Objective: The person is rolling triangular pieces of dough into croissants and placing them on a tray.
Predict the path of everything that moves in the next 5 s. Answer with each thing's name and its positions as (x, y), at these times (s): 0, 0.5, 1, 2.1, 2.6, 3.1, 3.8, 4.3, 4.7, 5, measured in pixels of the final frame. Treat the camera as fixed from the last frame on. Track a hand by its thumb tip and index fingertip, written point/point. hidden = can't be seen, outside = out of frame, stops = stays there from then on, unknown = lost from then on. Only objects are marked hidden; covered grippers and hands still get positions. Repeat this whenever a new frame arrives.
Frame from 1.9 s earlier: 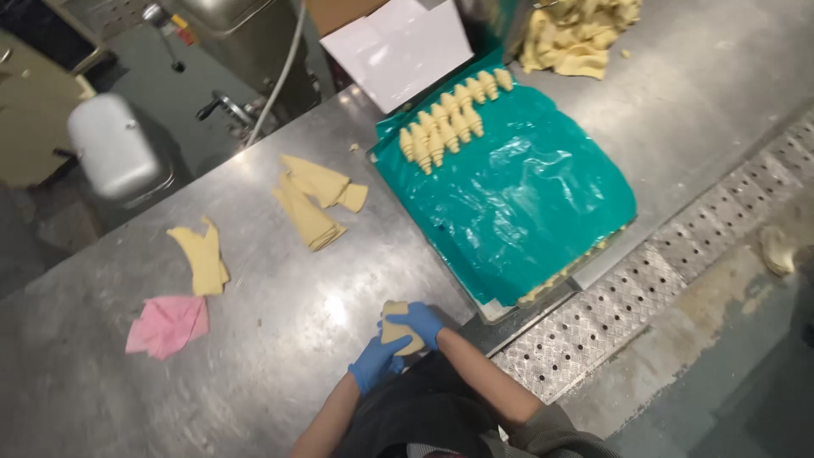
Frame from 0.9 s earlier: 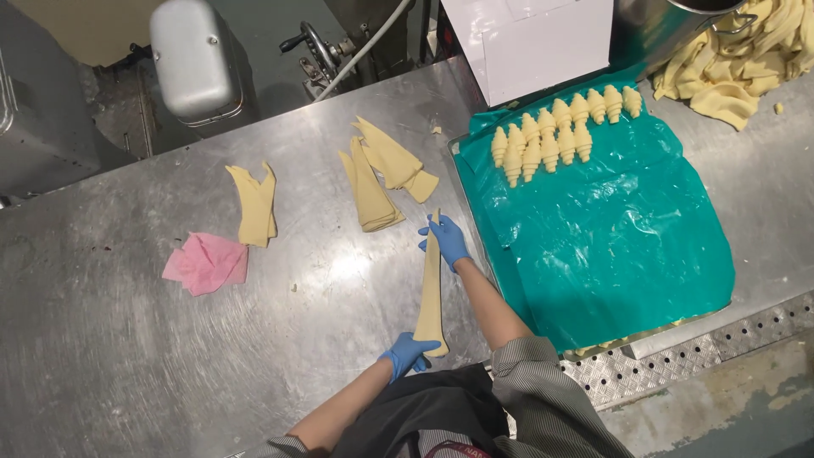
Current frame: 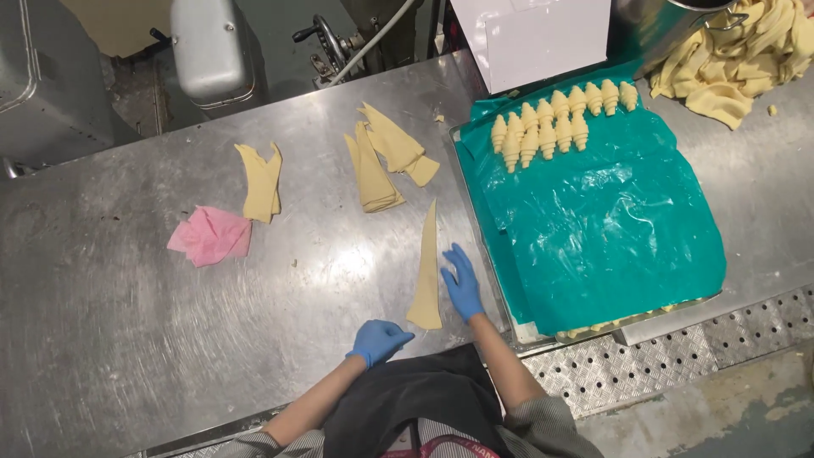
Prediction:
dough triangle rolled into a croissant: (426, 280) (425, 277) (426, 283) (426, 275) (429, 254) (431, 248) (442, 285) (447, 292) (451, 293) (443, 293)
left hand: (413, 338)/(403, 351) (419, 327)/(417, 321) (413, 345)/(422, 325) (426, 342)/(433, 311) (433, 293)/(435, 267) (435, 273)/(439, 256) (439, 286)/(442, 276) (448, 291)/(456, 275) (453, 295)/(461, 276) (445, 296)/(453, 277)
right hand: (443, 270)/(448, 250) (425, 326)/(428, 317) (434, 347)/(432, 323) (445, 311)/(448, 284) (454, 304)/(459, 281) (451, 303)/(455, 281) (464, 297)/(463, 303) (482, 299)/(484, 299) stops

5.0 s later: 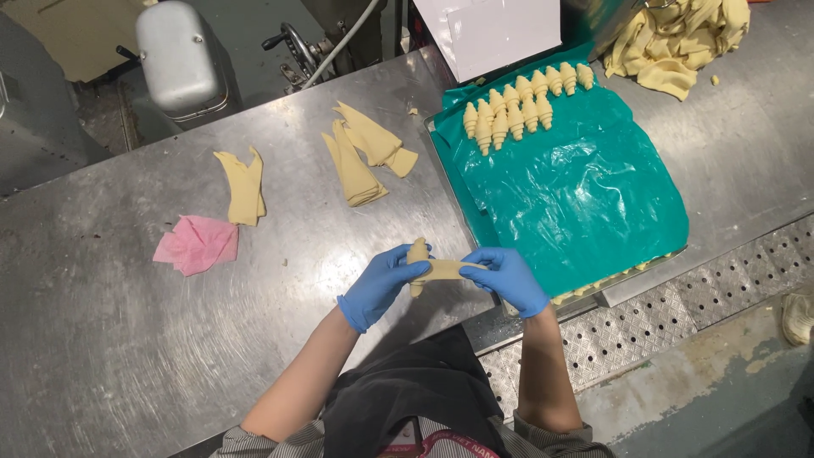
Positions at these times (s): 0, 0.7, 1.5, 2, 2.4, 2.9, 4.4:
dough triangle rolled into a croissant: (425, 268) (392, 285) (406, 282) (459, 230) (555, 139) (546, 111) (550, 126)
dough triangle rolled into a croissant: (248, 188) (248, 188) (248, 188) (248, 188) (248, 188) (248, 188) (234, 205)
left hand: (425, 267)/(432, 251) (389, 289)/(401, 275) (394, 283)/(406, 263) (440, 218)/(460, 219) (396, 248)/(414, 264) (383, 269)/(395, 281) (238, 301)/(255, 306)
right hand: (462, 271)/(460, 269) (430, 291)/(425, 281) (427, 282)/(423, 268) (464, 233)/(448, 202) (549, 142)/(553, 137) (558, 112)/(559, 109) (238, 177)/(248, 174)

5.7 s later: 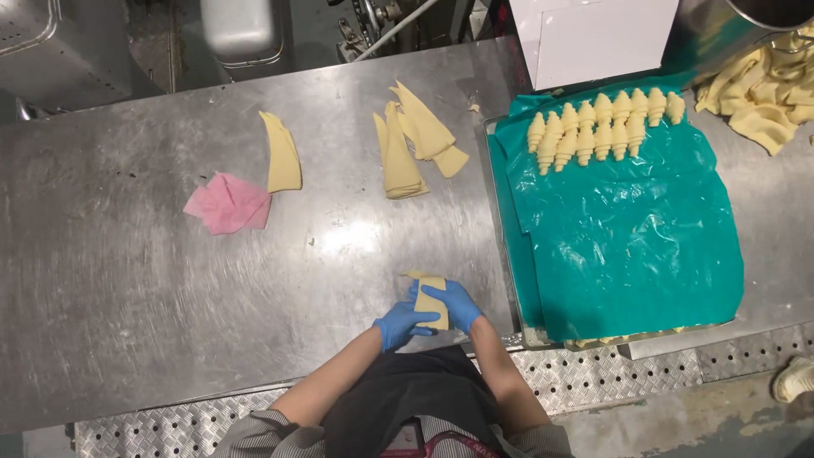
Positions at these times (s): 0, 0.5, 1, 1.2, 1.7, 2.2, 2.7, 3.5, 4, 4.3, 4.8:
dough triangle rolled into a croissant: (431, 300) (396, 283) (372, 271) (373, 272) (370, 264) (372, 267) (372, 265) (365, 248) (362, 251) (360, 244) (367, 253)
left hand: (436, 315)/(439, 309) (406, 323)/(410, 322) (393, 315)/(395, 313) (393, 311)/(395, 313) (388, 319)/(369, 329) (386, 312)/(383, 305) (389, 332)/(389, 308) (388, 302)/(376, 273) (393, 301)/(384, 273) (390, 281)/(378, 255) (393, 307)/(385, 279)
right hand: (426, 287)/(417, 285) (378, 231)/(375, 236) (338, 195)/(339, 204) (334, 203)/(333, 193) (380, 243)/(376, 224) (396, 309)/(395, 302) (406, 323)/(394, 302) (387, 294)/(377, 268) (393, 253)/(383, 234) (397, 258)/(394, 241) (394, 263)/(390, 245)

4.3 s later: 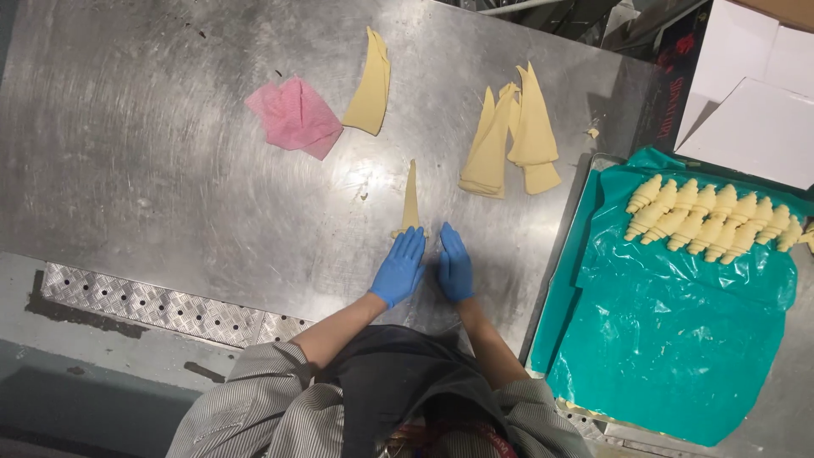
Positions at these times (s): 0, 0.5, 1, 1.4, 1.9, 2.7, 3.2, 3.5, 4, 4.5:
dough triangle rolled into a croissant: (410, 219) (412, 231) (413, 204) (429, 253) (449, 294) (496, 303) (505, 294) (513, 292) (523, 284) (729, 248)
left hand: (423, 267)/(422, 237) (416, 293)/(420, 263) (421, 221)/(418, 216) (429, 245)/(436, 236) (457, 307)/(466, 281) (492, 318)/(499, 293) (499, 307)/(505, 277) (499, 296)/(522, 283) (506, 264)/(528, 280) (473, 255)/(459, 277)
right hand: (442, 250)/(444, 230) (436, 253)/(439, 232) (442, 244)/(446, 224) (438, 262)/(429, 269) (468, 301)/(465, 305) (520, 318)/(515, 312) (529, 305)/(522, 294) (531, 301)/(529, 287) (532, 300)/(544, 261) (724, 247)/(739, 250)

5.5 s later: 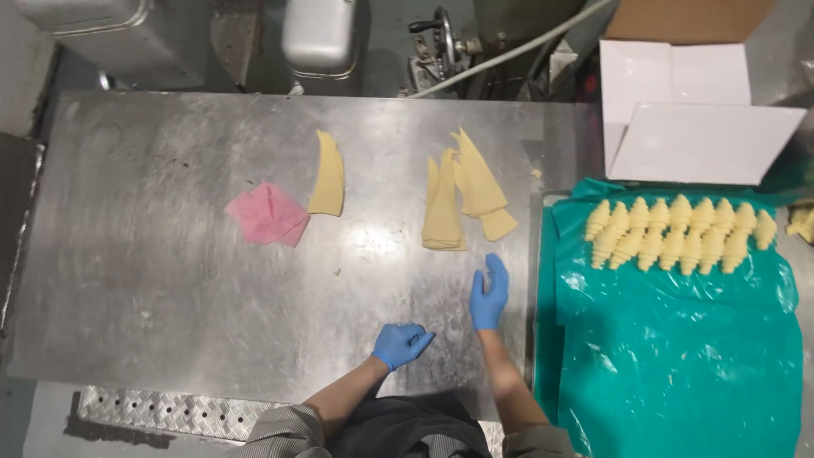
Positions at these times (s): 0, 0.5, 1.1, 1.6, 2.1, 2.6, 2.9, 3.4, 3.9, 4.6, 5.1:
dough triangle rolled into a croissant: (478, 181) (463, 171) (466, 167) (415, 301) (397, 359) (392, 344) (389, 324) (386, 319) (386, 324) (389, 335) (387, 333)
left hand: (431, 335)/(420, 338) (395, 300)/(386, 301) (394, 295)/(385, 296) (411, 307)/(422, 301) (397, 364)/(409, 357) (401, 378)/(407, 372) (400, 379)/(404, 374) (401, 371)/(405, 364) (403, 376)/(405, 371) (391, 380)/(389, 401) (391, 383)/(389, 374)
right hand: (479, 272)/(491, 258) (463, 201)/(480, 181) (459, 181)/(468, 180) (429, 289)/(425, 288) (399, 346)/(389, 342) (380, 294)/(379, 295) (376, 245)/(375, 248) (368, 224)/(366, 231) (370, 222)/(370, 222) (409, 336)/(407, 321) (398, 382)/(400, 375)

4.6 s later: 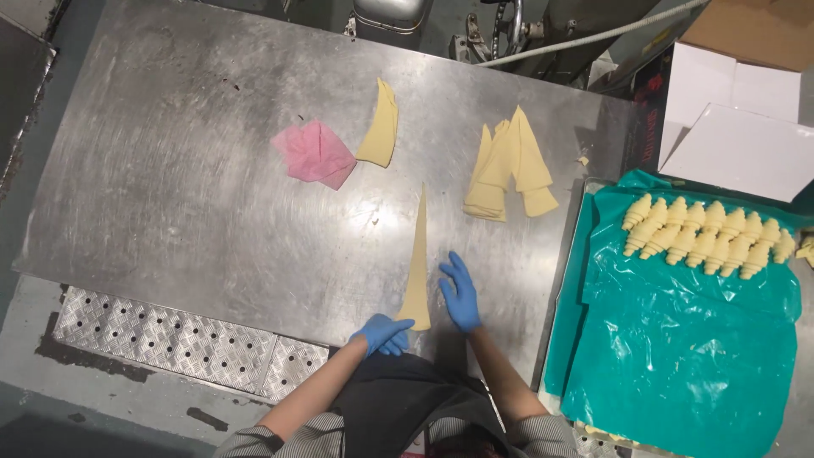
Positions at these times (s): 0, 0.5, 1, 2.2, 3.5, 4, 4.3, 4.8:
dough triangle rolled into a croissant: (416, 280) (422, 272) (424, 274) (421, 261) (427, 222) (450, 272) (463, 296) (480, 306)
left hand: (412, 322)/(405, 342) (418, 321)/(416, 313) (413, 318)/(416, 311) (426, 326)/(430, 297) (432, 239)/(433, 234) (448, 269)/(459, 259) (458, 300)/(471, 278) (485, 314)/(495, 292)
right hand: (441, 281)/(441, 266) (425, 321)/(428, 315) (434, 318)/(434, 309) (445, 289)/(452, 266) (447, 285)/(450, 264) (460, 287)/(456, 292) (484, 309)/(485, 314) (504, 314)/(500, 311)

